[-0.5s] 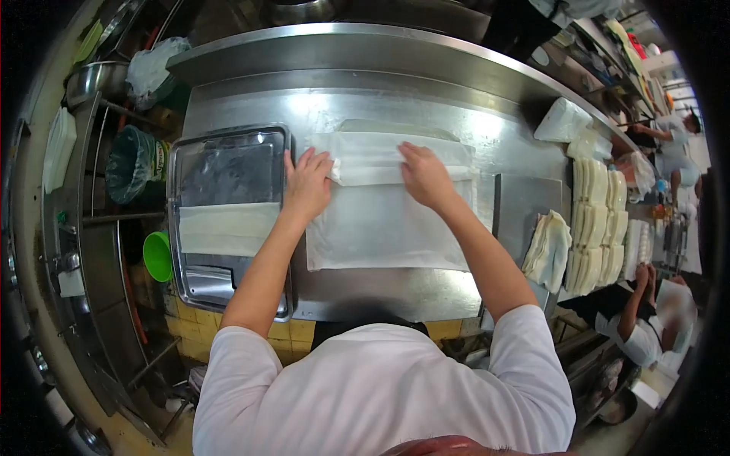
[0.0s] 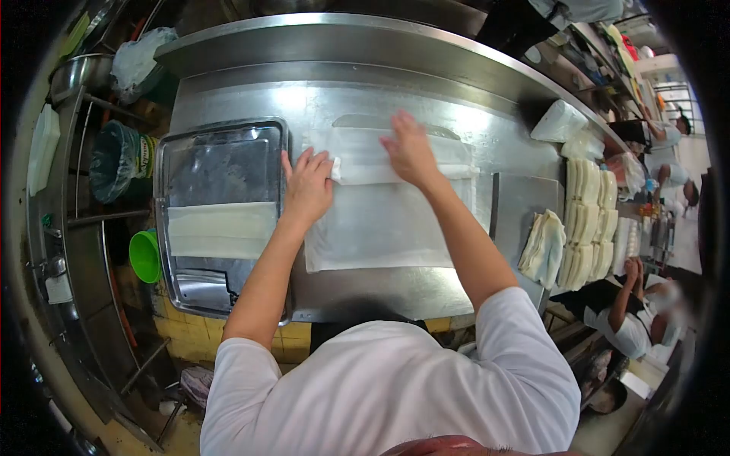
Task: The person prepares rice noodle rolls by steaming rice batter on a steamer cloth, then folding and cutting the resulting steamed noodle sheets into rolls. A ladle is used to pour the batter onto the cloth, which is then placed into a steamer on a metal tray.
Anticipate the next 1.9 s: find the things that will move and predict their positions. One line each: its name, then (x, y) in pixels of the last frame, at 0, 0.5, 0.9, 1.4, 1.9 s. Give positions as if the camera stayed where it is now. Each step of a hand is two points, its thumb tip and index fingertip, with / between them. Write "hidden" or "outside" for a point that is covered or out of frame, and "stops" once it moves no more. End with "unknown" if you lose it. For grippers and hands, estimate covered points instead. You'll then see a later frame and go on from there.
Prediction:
left hand: (325, 181)/(331, 163) (335, 177)/(338, 156) (338, 181)/(347, 155) (334, 182)/(341, 170) (335, 183)/(340, 171)
right hand: (383, 140)/(395, 115) (446, 135)/(476, 112) (412, 121)/(438, 90) (387, 141)/(394, 120) (460, 128)/(478, 113)

